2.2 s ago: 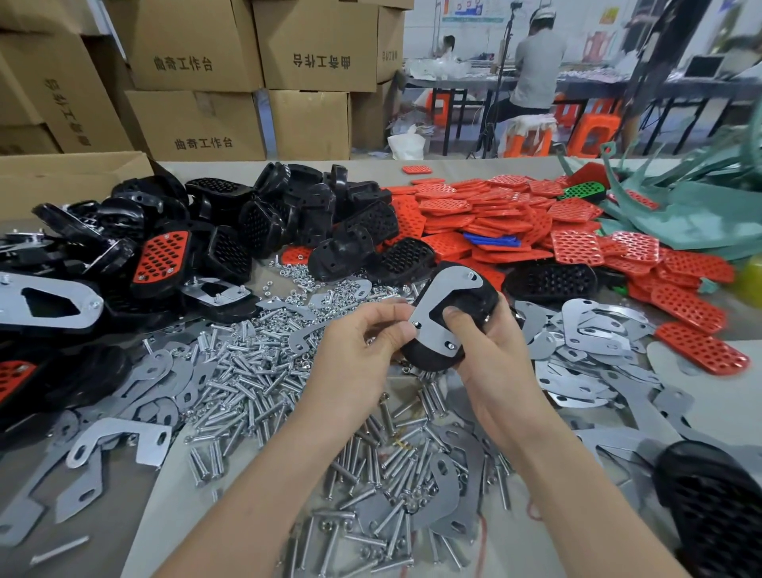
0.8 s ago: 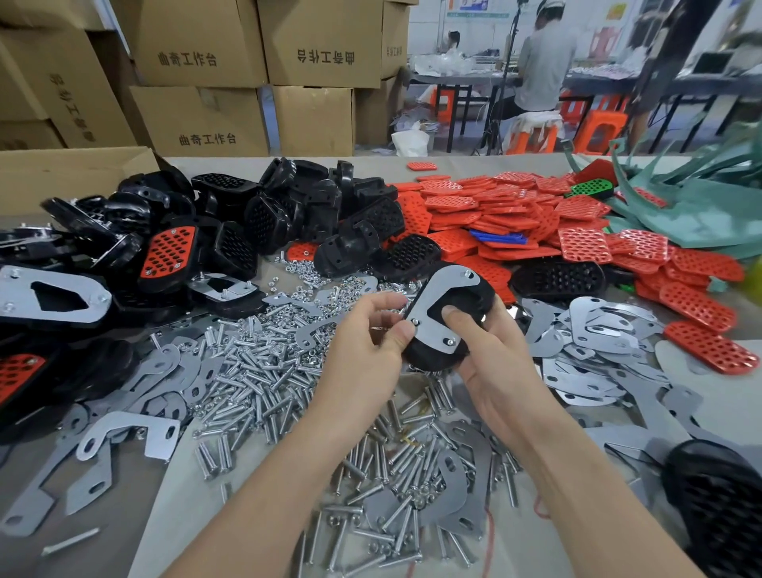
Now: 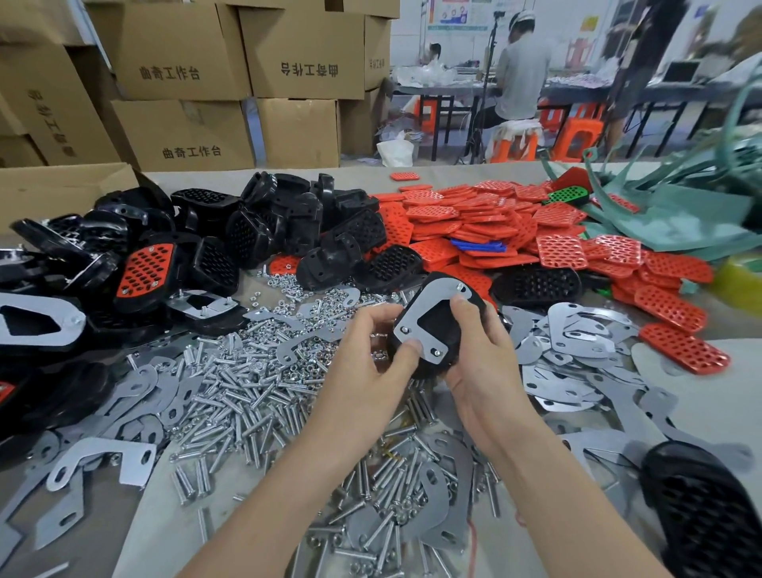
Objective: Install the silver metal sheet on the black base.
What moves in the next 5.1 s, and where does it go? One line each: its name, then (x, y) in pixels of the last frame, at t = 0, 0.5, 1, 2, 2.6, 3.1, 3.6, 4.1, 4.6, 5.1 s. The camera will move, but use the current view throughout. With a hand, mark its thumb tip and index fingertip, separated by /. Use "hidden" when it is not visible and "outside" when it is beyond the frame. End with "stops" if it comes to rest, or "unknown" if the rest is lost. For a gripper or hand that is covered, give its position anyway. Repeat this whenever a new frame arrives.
black plastic base with bolted plate: (436, 325) (423, 317) (411, 315) (422, 315) (428, 321) (429, 320) (430, 317) (422, 317) (401, 330) (388, 341)
silver L-shaped metal sheet: (300, 342) (300, 342) (300, 342) (300, 342) (283, 324) (305, 302) (333, 277) (340, 316) (369, 315) (365, 317)
left hand: (417, 340)/(413, 313) (404, 326)/(396, 294) (381, 332)/(382, 295) (398, 326)/(390, 301) (287, 328)/(281, 323) (286, 300)/(294, 299) (340, 318)/(352, 270) (324, 299)/(348, 293) (371, 315)/(384, 307) (375, 320)/(373, 315)
right hand: (448, 299)/(438, 296) (422, 319)/(413, 290) (405, 334)/(406, 289) (425, 304)/(395, 294) (433, 317)/(412, 301) (435, 314)/(411, 298) (438, 323)/(412, 293) (426, 348)/(406, 300) (405, 370)/(369, 311) (389, 385)/(364, 328)

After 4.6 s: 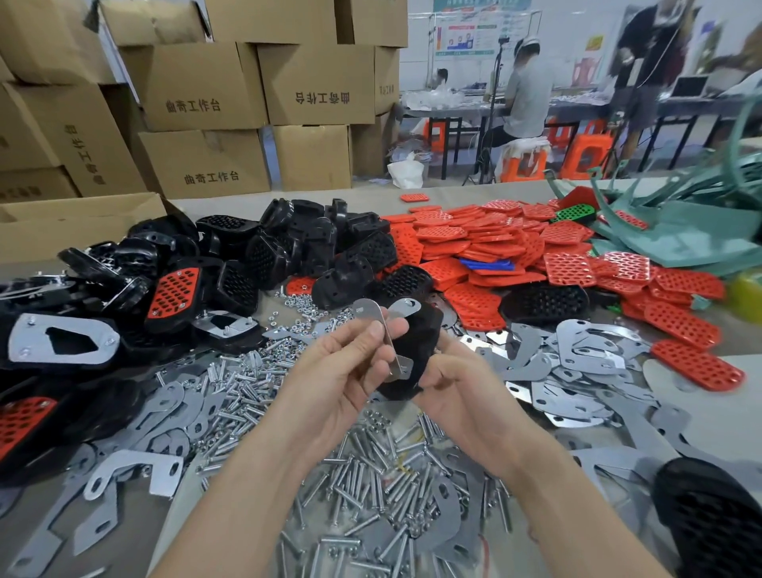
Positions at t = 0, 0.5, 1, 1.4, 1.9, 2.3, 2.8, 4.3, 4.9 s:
black plastic base with bolted plate: (412, 348) (399, 358) (392, 358) (394, 358) (432, 337) (450, 330) (442, 334) (430, 341) (429, 341)
silver L-shaped metal sheet: (381, 334) (378, 336) (388, 334) (388, 331) (437, 321) (455, 316) (447, 320) (434, 326) (434, 327)
left hand: (383, 334)/(395, 326) (387, 338)/(385, 333) (393, 342)/(402, 341) (388, 339)/(387, 342) (311, 316)/(322, 315) (372, 361)/(366, 341) (379, 359)/(375, 357) (359, 340)/(367, 332) (380, 342)/(397, 323)
right hand: (417, 387)/(381, 329) (402, 401)/(377, 346) (394, 411)/(367, 355) (380, 362)/(365, 348) (438, 325)/(419, 318) (456, 321)/(438, 313) (450, 324)/(431, 318) (436, 331)/(422, 320) (434, 332)/(421, 319)

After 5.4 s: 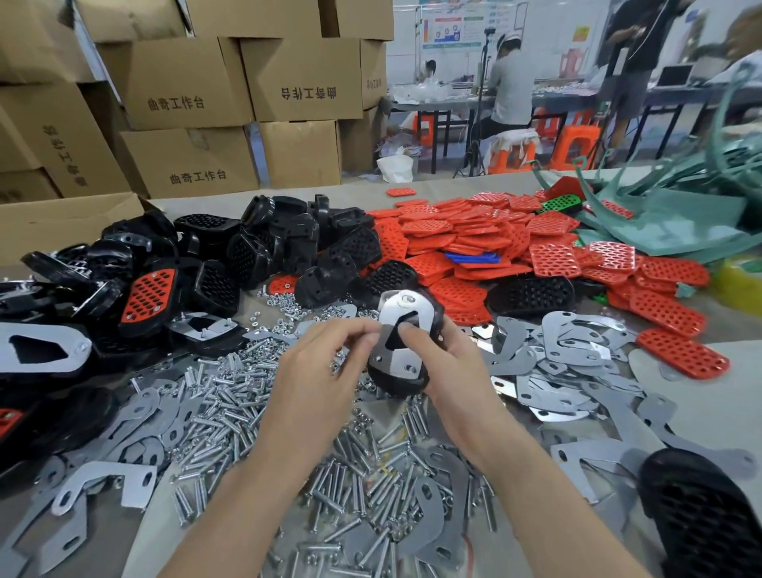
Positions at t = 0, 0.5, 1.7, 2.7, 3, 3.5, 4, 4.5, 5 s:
silver L-shaped metal sheet: (406, 328) (391, 342) (391, 336) (392, 334) (393, 335) (390, 334) (389, 335) (396, 328) (398, 330)
left hand: (374, 340)/(384, 327) (375, 325)/(388, 316) (377, 324)/(373, 325) (369, 326)/(378, 318) (371, 326)/(382, 315) (372, 322)/(375, 306) (371, 322)/(375, 313) (372, 314)/(381, 329) (377, 316)/(391, 329)
right hand: (397, 326)/(391, 312) (377, 336)/(376, 328) (369, 334)/(377, 335) (371, 333)/(380, 330) (376, 334)/(382, 330) (371, 334)/(379, 323) (375, 340)/(382, 322) (382, 332)/(392, 315) (387, 339)/(390, 315)

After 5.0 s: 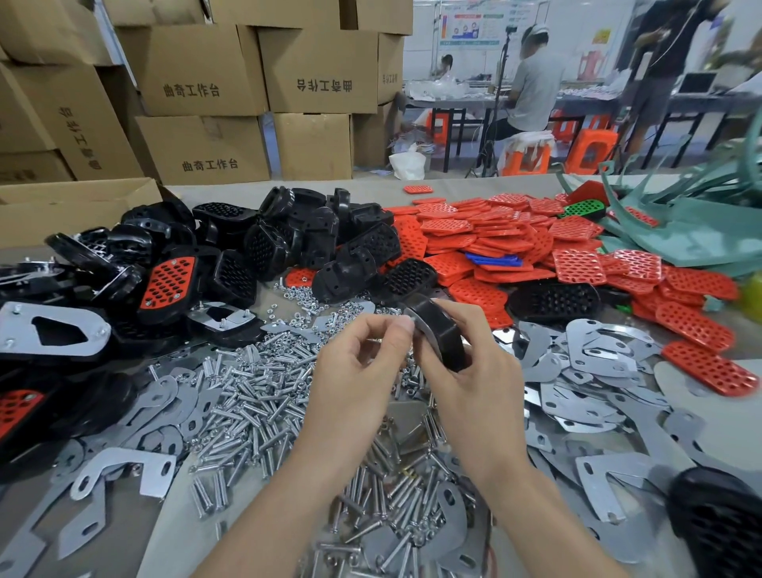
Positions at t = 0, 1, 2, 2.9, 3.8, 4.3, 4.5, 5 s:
left hand: (405, 316)/(420, 330) (412, 330)/(415, 325) (404, 321)/(424, 341) (407, 320)/(413, 325) (408, 319)/(416, 328) (410, 329)/(410, 319) stops

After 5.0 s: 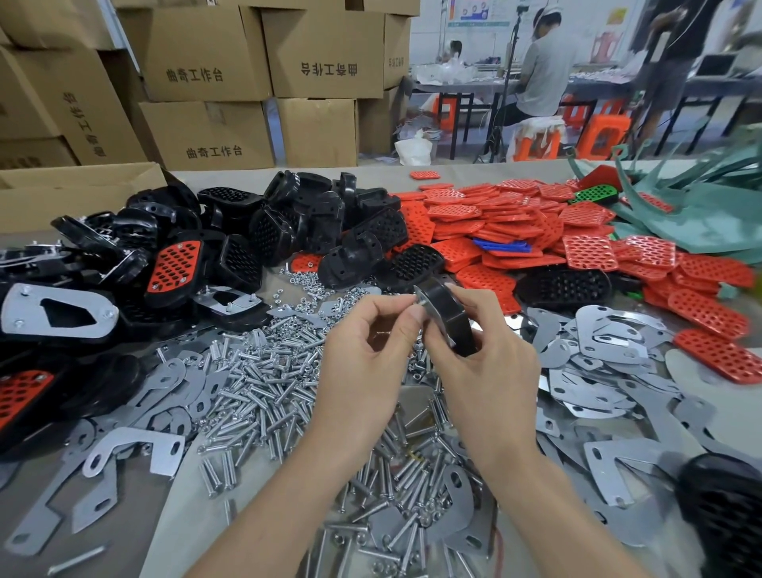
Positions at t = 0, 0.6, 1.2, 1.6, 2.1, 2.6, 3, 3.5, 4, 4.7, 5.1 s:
left hand: (418, 309)/(424, 305) (420, 308)/(424, 309) (418, 302)/(423, 306) (414, 318)/(421, 295) (413, 327)/(423, 295) (401, 321)/(410, 287) (407, 325)/(416, 289) (406, 300)/(412, 302) (419, 308)/(421, 313) (418, 307)/(419, 314) (413, 300)/(423, 325)

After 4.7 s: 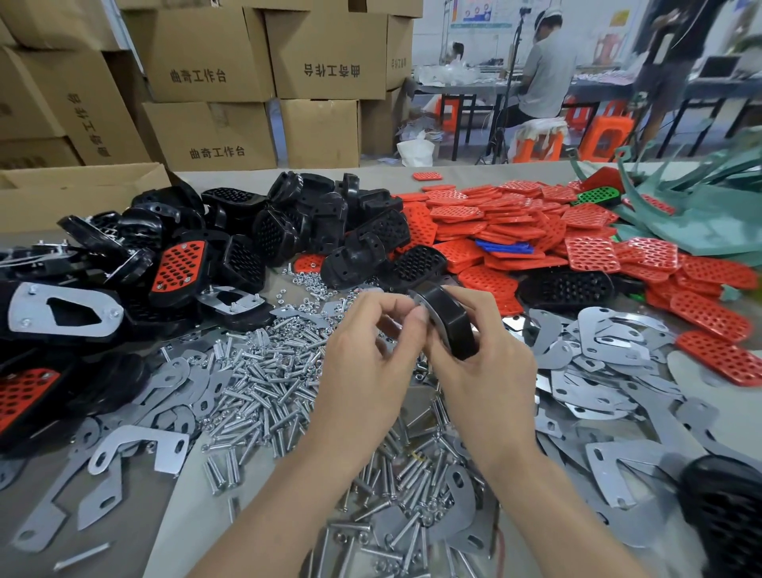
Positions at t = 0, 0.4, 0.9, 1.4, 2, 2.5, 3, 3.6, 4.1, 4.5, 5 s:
black plastic base with bolted plate: (446, 321) (448, 321) (449, 318) (446, 322) (468, 320) (465, 315) (452, 314) (431, 315) stops
silver L-shaped metal sheet: (433, 319) (432, 320) (435, 318) (431, 321) (460, 312) (473, 302) (458, 300) (434, 301) (424, 305) (426, 303) (430, 303)
small silver nut: hidden hidden hidden hidden (469, 285) (497, 287) (479, 280) (456, 278) (442, 277) stops
left hand: (421, 307)/(422, 315) (416, 301)/(426, 326) (424, 305)/(429, 323) (414, 309)/(417, 324) (386, 316)/(383, 322) (415, 359)/(405, 339) (402, 350)/(399, 344) (387, 304)/(395, 297) (391, 303)/(394, 308) (390, 303)/(402, 303) (389, 304)/(413, 297)
right hand: (422, 328)/(442, 296) (420, 326)/(440, 292) (424, 325)/(446, 291) (423, 329)/(434, 299) (458, 293)/(472, 285) (464, 322)/(454, 292) (448, 319)/(441, 285) (438, 312)/(428, 283) (425, 316)/(415, 289) (431, 314)/(415, 287) (432, 311)/(415, 287)

